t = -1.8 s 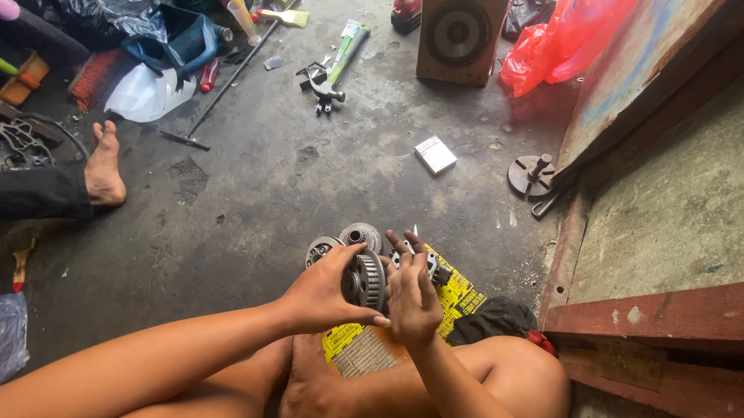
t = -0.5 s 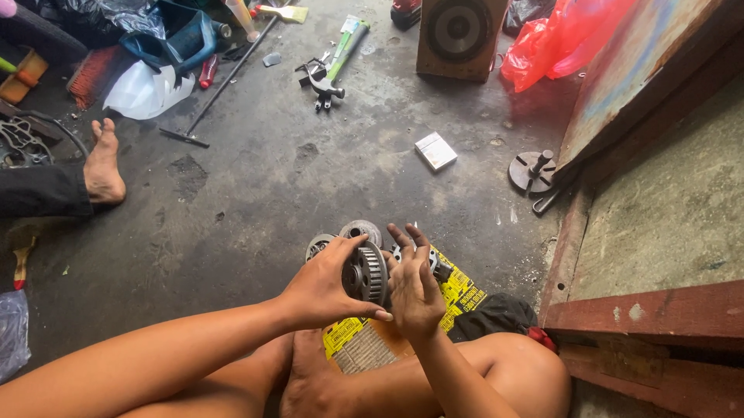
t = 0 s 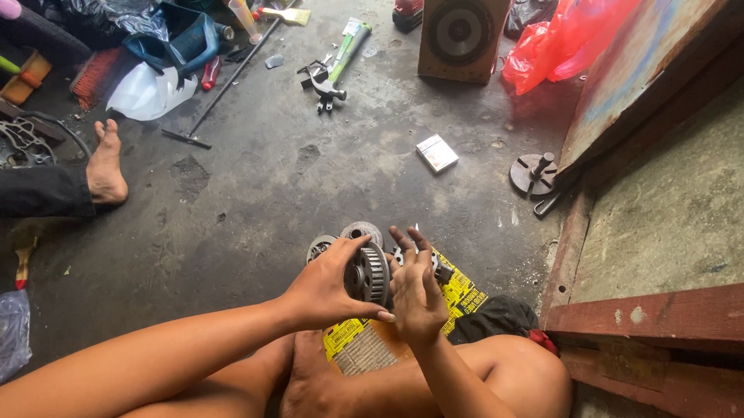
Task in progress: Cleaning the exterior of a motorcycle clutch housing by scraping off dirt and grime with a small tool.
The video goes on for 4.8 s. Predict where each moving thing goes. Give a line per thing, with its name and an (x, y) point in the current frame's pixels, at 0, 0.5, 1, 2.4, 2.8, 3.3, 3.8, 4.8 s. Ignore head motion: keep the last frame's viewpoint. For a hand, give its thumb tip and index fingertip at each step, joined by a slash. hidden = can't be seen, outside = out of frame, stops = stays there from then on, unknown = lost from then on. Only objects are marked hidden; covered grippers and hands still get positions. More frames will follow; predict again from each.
right hand: (431, 268)/(411, 228) (440, 261)/(422, 223) (445, 258)/(429, 222) (433, 267)/(416, 225) (432, 263)/(418, 224) (434, 267)/(420, 224) (427, 269)/(412, 227) (420, 272)/(409, 227)

